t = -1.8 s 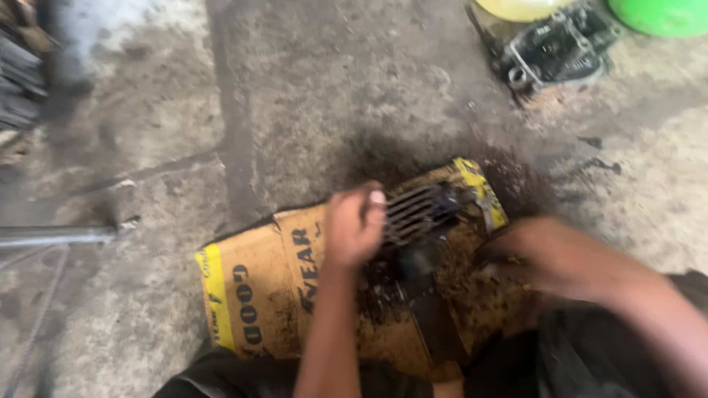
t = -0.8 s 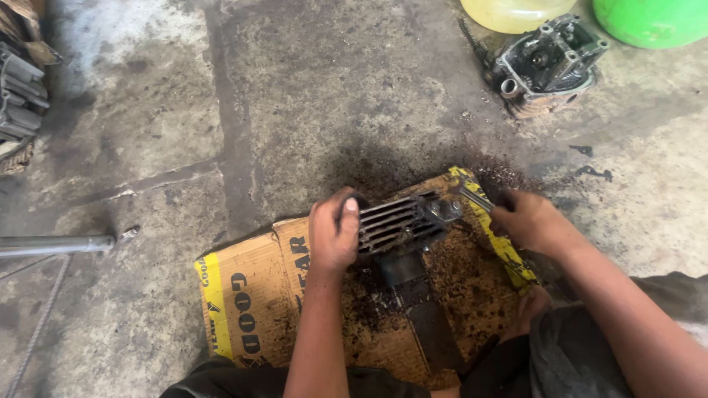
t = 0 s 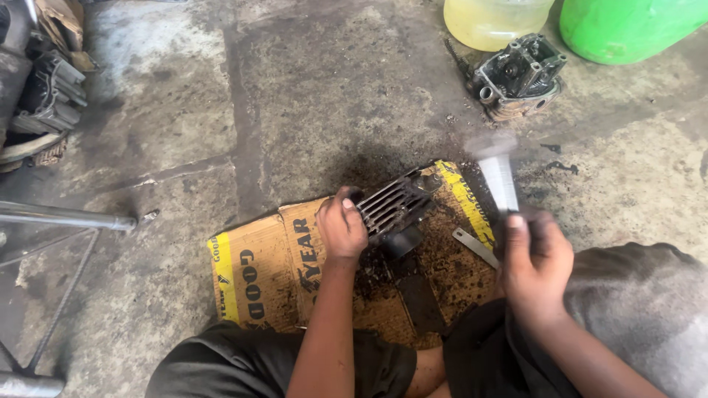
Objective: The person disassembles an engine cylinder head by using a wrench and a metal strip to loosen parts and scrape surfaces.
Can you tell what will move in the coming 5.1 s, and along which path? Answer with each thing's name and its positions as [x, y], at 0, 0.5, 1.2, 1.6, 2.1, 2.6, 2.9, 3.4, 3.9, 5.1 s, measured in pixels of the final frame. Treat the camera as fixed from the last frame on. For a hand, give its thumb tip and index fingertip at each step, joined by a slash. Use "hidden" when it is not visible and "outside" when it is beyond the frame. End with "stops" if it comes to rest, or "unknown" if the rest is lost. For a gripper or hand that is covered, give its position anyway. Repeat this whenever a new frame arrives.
dark finned engine cylinder: [393, 212] [385, 217] [389, 217] [385, 218] [383, 217] [388, 218] [388, 218] [387, 217] [381, 218] [375, 215]
silver open-end wrench: [507, 205] [437, 248] [462, 245] [459, 252] [444, 242] [507, 218] [460, 230] [468, 224] [442, 246] [454, 238]
left hand: [348, 202]/[354, 189] [347, 209]/[352, 196] [349, 210]/[348, 194] [349, 209]/[348, 191] [347, 206]/[348, 190] [342, 212]/[345, 197] [347, 214]/[346, 195] [341, 209]/[346, 194] [337, 209]/[341, 193] [322, 203]/[335, 193]
right hand: [505, 227]/[497, 227] [453, 249]/[447, 248] [459, 256]/[451, 261] [458, 255]/[454, 238] [460, 259]/[453, 242] [481, 250]/[489, 227] [451, 257]/[458, 240] [464, 250]/[467, 220] [448, 254]/[447, 254] [465, 246]/[459, 235]

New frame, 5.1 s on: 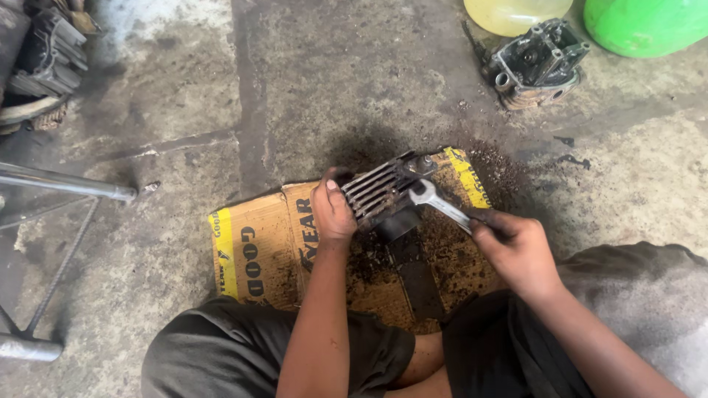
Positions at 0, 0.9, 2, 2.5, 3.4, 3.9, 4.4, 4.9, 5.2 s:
dark finned engine cylinder: [385, 193] [397, 202] [400, 197] [401, 199] [403, 197] stops
silver open-end wrench: [466, 221] [471, 219] [432, 231] [443, 221] [471, 205] [468, 200] [490, 176] [460, 176] [474, 175]
left hand: [332, 178]/[345, 169] [353, 190]/[361, 176] [359, 191]/[363, 171] [363, 201]/[365, 180] [365, 195]/[369, 178] [365, 191]/[369, 174] stops
right hand: [477, 229]/[471, 219] [481, 222]/[461, 199] [445, 265]/[440, 252] [453, 246]/[446, 184] [473, 188]/[463, 202] [461, 197]/[457, 205] [501, 164]/[491, 180] [474, 158]/[471, 168] [472, 159]/[467, 175]

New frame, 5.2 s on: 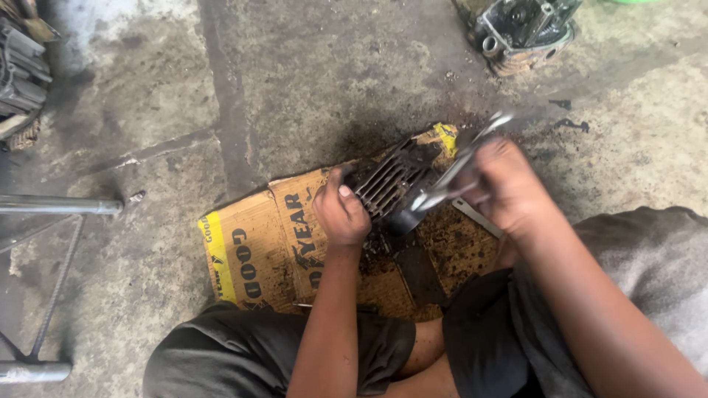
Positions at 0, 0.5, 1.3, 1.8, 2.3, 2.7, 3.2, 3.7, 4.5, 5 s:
dark finned engine cylinder: [392, 185] [393, 185] [388, 191] [389, 186] [383, 188] [388, 185] [383, 194] [381, 190] [375, 180] [363, 168]
silver open-end wrench: [462, 163] [454, 154] [482, 132] [447, 164] [468, 147] [475, 155] [443, 173] [489, 139] [470, 184] [484, 160]
left hand: [347, 186]/[350, 166] [347, 185]/[344, 165] [345, 187]/[347, 168] [343, 185]/[346, 166] [340, 183]/[342, 163] [340, 189]/[339, 169] [340, 188]/[341, 169] [338, 184]/[336, 163] [322, 159]/[329, 145] [302, 145]/[311, 133]
right hand: [458, 146]/[455, 163] [459, 141]/[457, 157] [476, 143]/[477, 158] [453, 147]/[457, 163] [469, 146]/[474, 159] [458, 151]/[458, 171] [445, 165]/[449, 173] [481, 137]/[483, 147] [466, 195]/[460, 193] [490, 158]/[481, 156]

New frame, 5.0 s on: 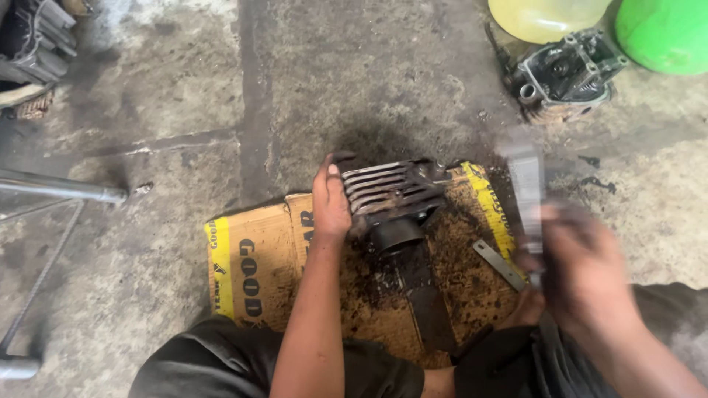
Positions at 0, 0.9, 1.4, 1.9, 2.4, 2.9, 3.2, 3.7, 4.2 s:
dark finned engine cylinder: [389, 197] [393, 198] [416, 209] [422, 213] [417, 218] stops
silver open-end wrench: [531, 216] [495, 224] [496, 263] [562, 247] [496, 262] [551, 260] [565, 257] [548, 255] [467, 275]
left hand: [332, 165]/[342, 153] [337, 168]/[358, 163] [368, 201]/[369, 185] [371, 209]/[370, 189] [365, 209]/[362, 189] [363, 207]/[367, 188] [368, 209]/[368, 189] stops
right hand: [539, 215]/[527, 210] [496, 243]/[492, 222] [515, 265]/[505, 249] [528, 253]/[517, 248] [510, 275]/[501, 261] [517, 255]/[516, 233] [521, 257]/[522, 238] [528, 254]/[522, 237] [505, 274]/[498, 264]

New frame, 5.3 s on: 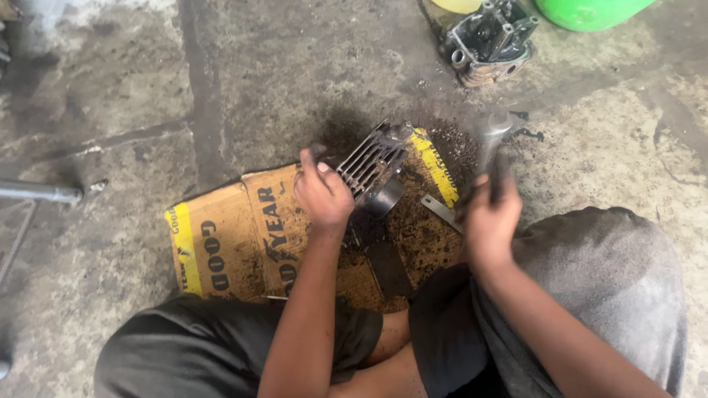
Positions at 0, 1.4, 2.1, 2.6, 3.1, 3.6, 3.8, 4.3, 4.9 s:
silver open-end wrench: [488, 175] [404, 228] [489, 179] [419, 226] [481, 180] [472, 192] [490, 169] [460, 185] [437, 202]
left hand: [325, 165]/[323, 146] [324, 164]/[321, 146] [325, 157]/[318, 141] [323, 157]/[318, 143] [325, 154]/[325, 137] [312, 157]/[323, 141] stops
right hand: [462, 189]/[452, 179] [441, 216]/[436, 211] [457, 205]/[448, 218] [427, 250]/[421, 243] [471, 192]/[474, 169] [475, 194]/[465, 191] [490, 170]/[483, 167] [454, 190]/[460, 173] [454, 199]/[438, 182]

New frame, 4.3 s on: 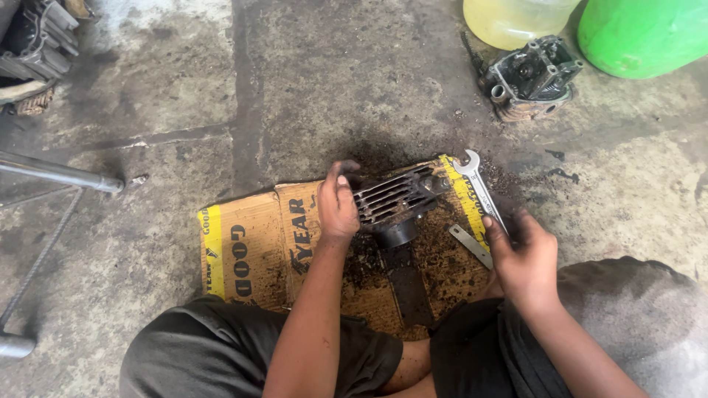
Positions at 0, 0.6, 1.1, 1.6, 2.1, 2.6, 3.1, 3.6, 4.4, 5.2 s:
dark finned engine cylinder: [395, 203] [392, 203] [393, 209] [395, 204] [393, 202] [397, 197] [410, 202] [429, 190] [422, 194] [401, 204]
silver open-end wrench: [491, 216] [469, 233] [491, 287] [482, 219] [473, 211] [478, 214] [472, 211] [453, 207] [477, 215] [455, 215]
left hand: [342, 177]/[355, 166] [343, 179]/[356, 167] [343, 184]/[356, 172] [344, 182]/[357, 169] [345, 179]/[354, 167] [346, 183]/[350, 172] [371, 190]/[384, 188] [420, 194]/[401, 188] [404, 190]/[391, 182] [389, 201]/[372, 185]
right hand: [485, 221]/[492, 203] [487, 231]/[472, 213] [488, 251]/[476, 219] [487, 233]/[491, 189] [482, 234]/[475, 200] [486, 233]/[475, 212] [475, 214]/[464, 201] [463, 240]/[464, 208] [473, 222]/[477, 199] [463, 235]/[462, 203]

